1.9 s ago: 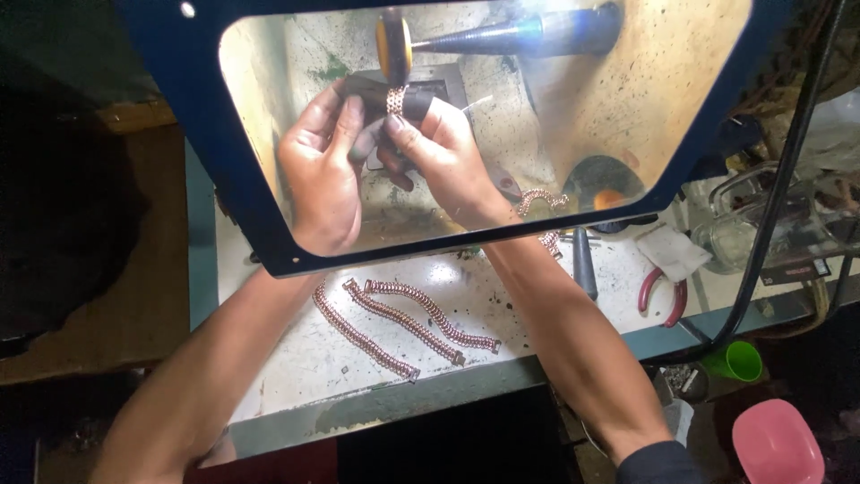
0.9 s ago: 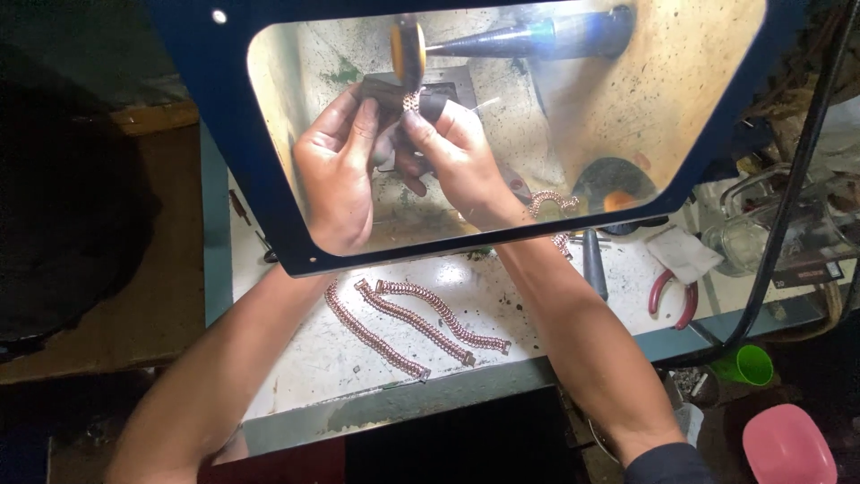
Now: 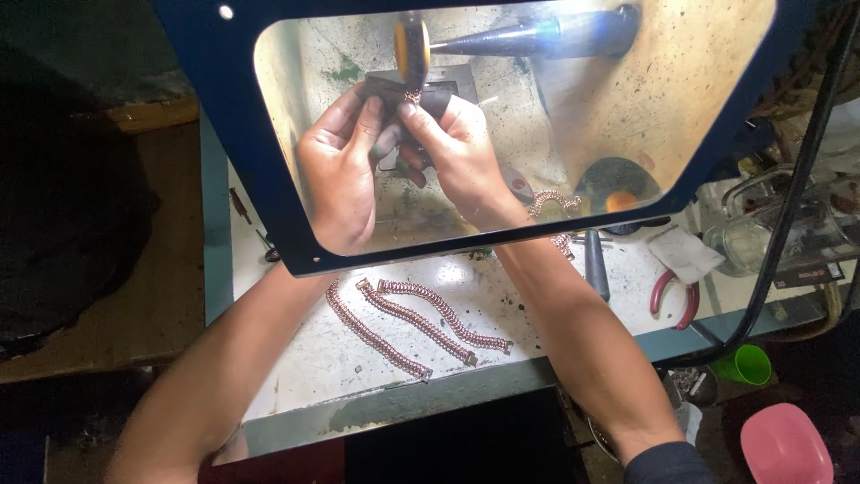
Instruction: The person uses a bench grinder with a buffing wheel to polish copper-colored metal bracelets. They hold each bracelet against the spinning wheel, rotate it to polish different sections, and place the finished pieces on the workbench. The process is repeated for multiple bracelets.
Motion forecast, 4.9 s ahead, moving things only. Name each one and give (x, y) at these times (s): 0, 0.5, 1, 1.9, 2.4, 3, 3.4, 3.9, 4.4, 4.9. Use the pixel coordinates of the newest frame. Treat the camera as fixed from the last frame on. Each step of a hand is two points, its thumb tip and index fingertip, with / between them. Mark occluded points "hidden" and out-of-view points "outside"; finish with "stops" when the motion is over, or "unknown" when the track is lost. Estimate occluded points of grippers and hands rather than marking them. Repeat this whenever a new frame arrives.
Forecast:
copper chain bracelet: (411, 100) (412, 97) (412, 96) (431, 118) (421, 134) (420, 134) (415, 116) (414, 107) stops
black support cylinder: (407, 94) (409, 94) (411, 95) (435, 124) (459, 126) (436, 136) (428, 119) (421, 98) stops
left hand: (378, 98)/(386, 75) (379, 101)/(383, 77) (383, 103)/(382, 75) (423, 142)/(436, 134) (412, 131)/(409, 119) (413, 121)/(419, 111) (388, 102)/(398, 98) (398, 104)/(390, 76) stops
right hand: (402, 106)/(384, 112) (398, 97)/(388, 136) (398, 96)/(391, 134) (415, 139)/(411, 167) (453, 108)/(440, 150) (412, 151)/(406, 158) (421, 124)/(421, 141) (417, 106)/(430, 131) (416, 103)/(410, 121) (417, 108)/(402, 116)

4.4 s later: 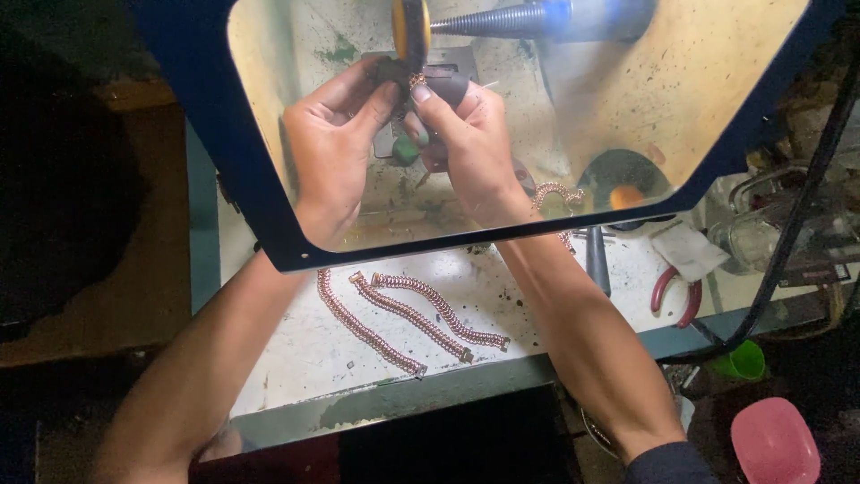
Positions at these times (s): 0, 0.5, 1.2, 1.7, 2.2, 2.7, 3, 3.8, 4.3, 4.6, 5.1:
copper chain bracelet: (415, 86) (416, 88) (416, 82) (409, 117) (406, 150) (397, 144) (396, 143) (407, 137) (402, 137) (408, 135) (409, 132)
black support cylinder: (425, 79) (421, 82) (421, 81) (418, 116) (444, 104) (428, 109) (442, 110) (459, 79) (459, 78) (464, 77) (445, 112)
green polishing compound lump: (404, 151) (404, 151) (404, 151) hidden hidden hidden hidden (423, 82) (413, 89) (423, 85) hidden
left hand: (401, 87)/(386, 53) (400, 83)/(388, 53) (395, 81)/(391, 61) (382, 92)/(389, 88) (406, 118)/(383, 102) (399, 125)/(375, 109) (393, 125)/(374, 108) (409, 114)/(392, 96) (407, 107)/(386, 93) (406, 110)/(385, 95) (401, 102)/(387, 86)
right hand: (415, 88)/(409, 107) (416, 94)/(400, 101) (410, 86)/(397, 104) (406, 128)/(405, 152) (435, 117)/(449, 132) (420, 150)/(417, 140) (421, 159)/(433, 133) (404, 92)/(427, 61) (396, 104)/(428, 62) (413, 93)/(439, 57) (437, 146)/(457, 134)

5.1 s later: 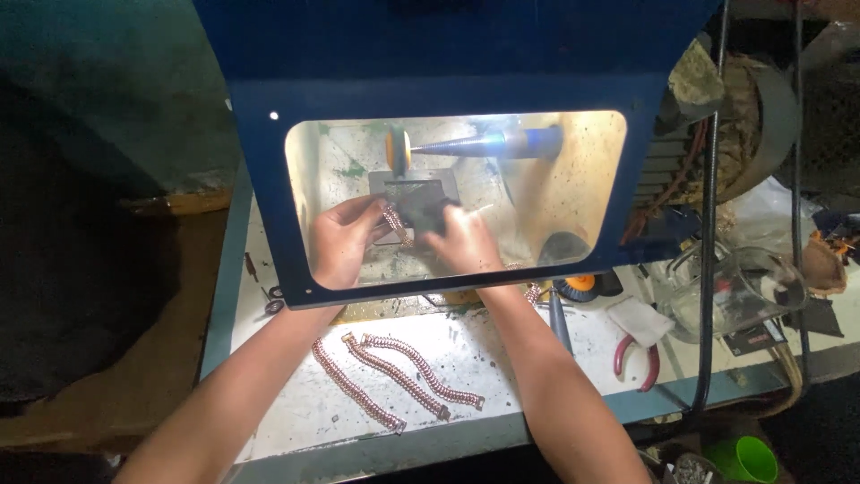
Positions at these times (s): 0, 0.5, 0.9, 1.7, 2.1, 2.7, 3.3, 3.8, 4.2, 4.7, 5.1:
copper chain bracelet: (396, 223) (398, 212) (409, 223) (406, 213) (400, 193) stops
black support cylinder: (429, 214) (420, 210) (409, 198) (409, 188) (404, 186) stops
left hand: (390, 201)/(381, 192) (393, 196)/(383, 186) (386, 174)/(394, 175) (394, 184)/(393, 168) (394, 183)/(391, 167) (390, 181)/(388, 169) stops
right hand: (422, 239)/(438, 231) (390, 232)/(386, 223) (396, 199)/(394, 202) (397, 190)/(385, 197) (392, 195)/(379, 195) (390, 192)/(379, 205) (388, 189)/(379, 203) (390, 188)/(385, 210) (388, 193)/(381, 201) stops

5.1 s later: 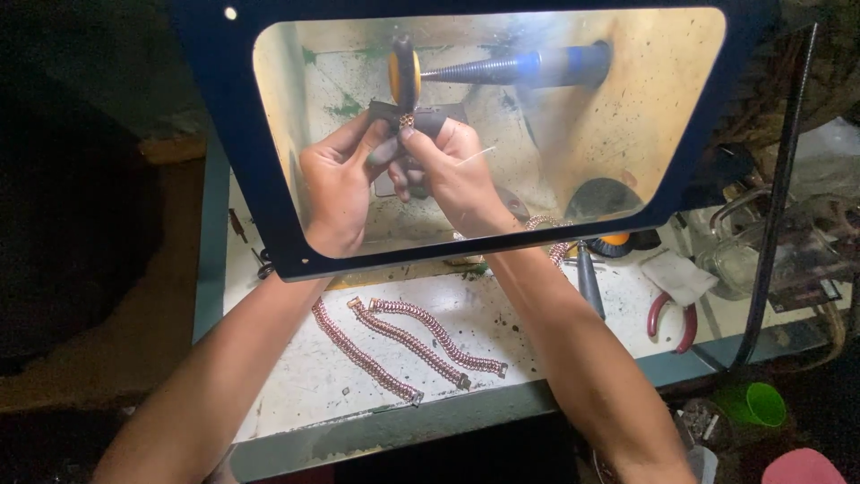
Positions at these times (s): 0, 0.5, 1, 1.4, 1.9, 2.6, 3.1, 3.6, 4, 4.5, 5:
copper chain bracelet: (406, 122) (403, 124) (399, 119) (401, 118) (403, 121) (407, 129) (403, 136) (409, 140) (409, 144) (419, 123) (410, 120)
black support cylinder: (408, 118) (407, 117) (404, 117) (403, 118) (403, 123) (403, 131) (406, 145) (454, 121) (435, 144) (439, 123) (429, 121)
left hand: (392, 117)/(390, 99) (392, 114)/(386, 97) (382, 120)/(383, 97) (385, 123)/(381, 98) (384, 132)/(381, 104) (390, 146)/(375, 105) (408, 146)/(395, 126) (411, 156)/(402, 121) (401, 137)/(386, 117) (390, 109)/(376, 103) (376, 107)/(361, 104)
right hand: (395, 129)/(385, 142) (398, 115)/(412, 160) (397, 114)/(430, 155) (398, 116)/(427, 154) (398, 127)/(413, 156) (404, 150)/(385, 147) (387, 164)/(385, 167) (420, 142)/(416, 109) (411, 162)/(418, 173) (431, 125)/(455, 144) (418, 124)/(425, 135)

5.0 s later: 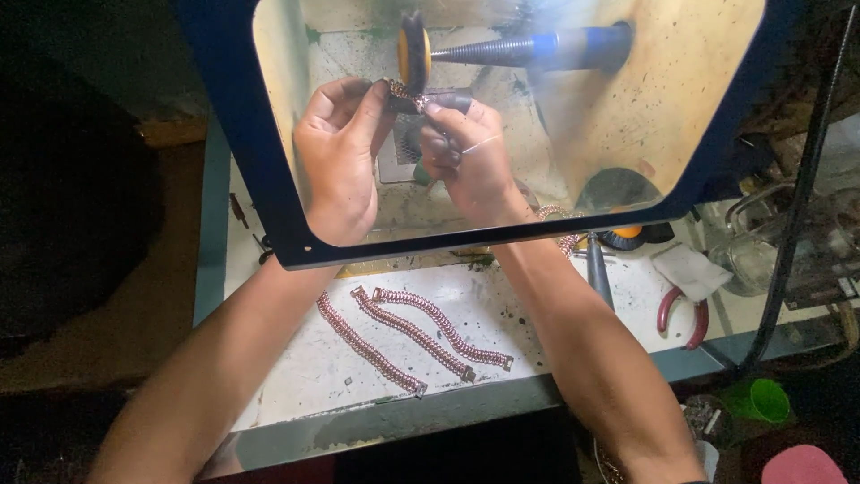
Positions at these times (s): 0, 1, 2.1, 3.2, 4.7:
copper chain bracelet: (418, 102) (424, 133) (415, 113) (423, 128) (411, 107)
black support cylinder: (438, 104) (434, 109) (425, 105) (427, 105) (419, 104)
left hand: (383, 88)/(367, 84) (401, 101)/(404, 83) (400, 106)/(395, 80) (402, 105)/(396, 82) (392, 103)/(387, 82)
right hand: (426, 106)/(434, 118) (413, 113)/(403, 120) (410, 114)/(397, 110) (416, 107)/(413, 127) (404, 115)/(392, 123)

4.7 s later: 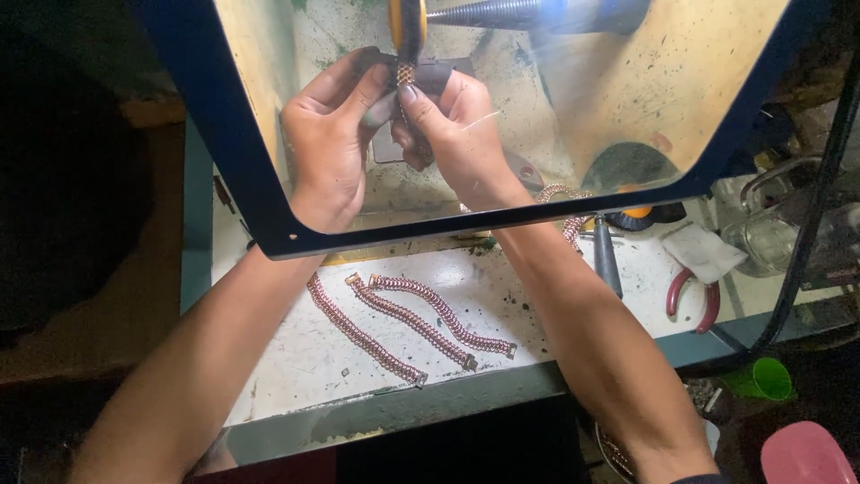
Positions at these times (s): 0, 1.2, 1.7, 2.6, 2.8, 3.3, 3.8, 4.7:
left hand: (384, 73)/(378, 50) (383, 72)/(380, 50) (382, 74)/(381, 51) (383, 78)/(372, 44) (383, 81)/(378, 51) (383, 81)/(376, 52) (380, 77)/(373, 47) (396, 92)/(380, 56)
right hand: (398, 86)/(385, 96) (398, 83)/(388, 99) (406, 88)/(395, 103) (399, 71)/(428, 118) (404, 79)/(429, 113) (402, 77)/(425, 113) (395, 70)/(424, 111) (412, 99)/(397, 102)

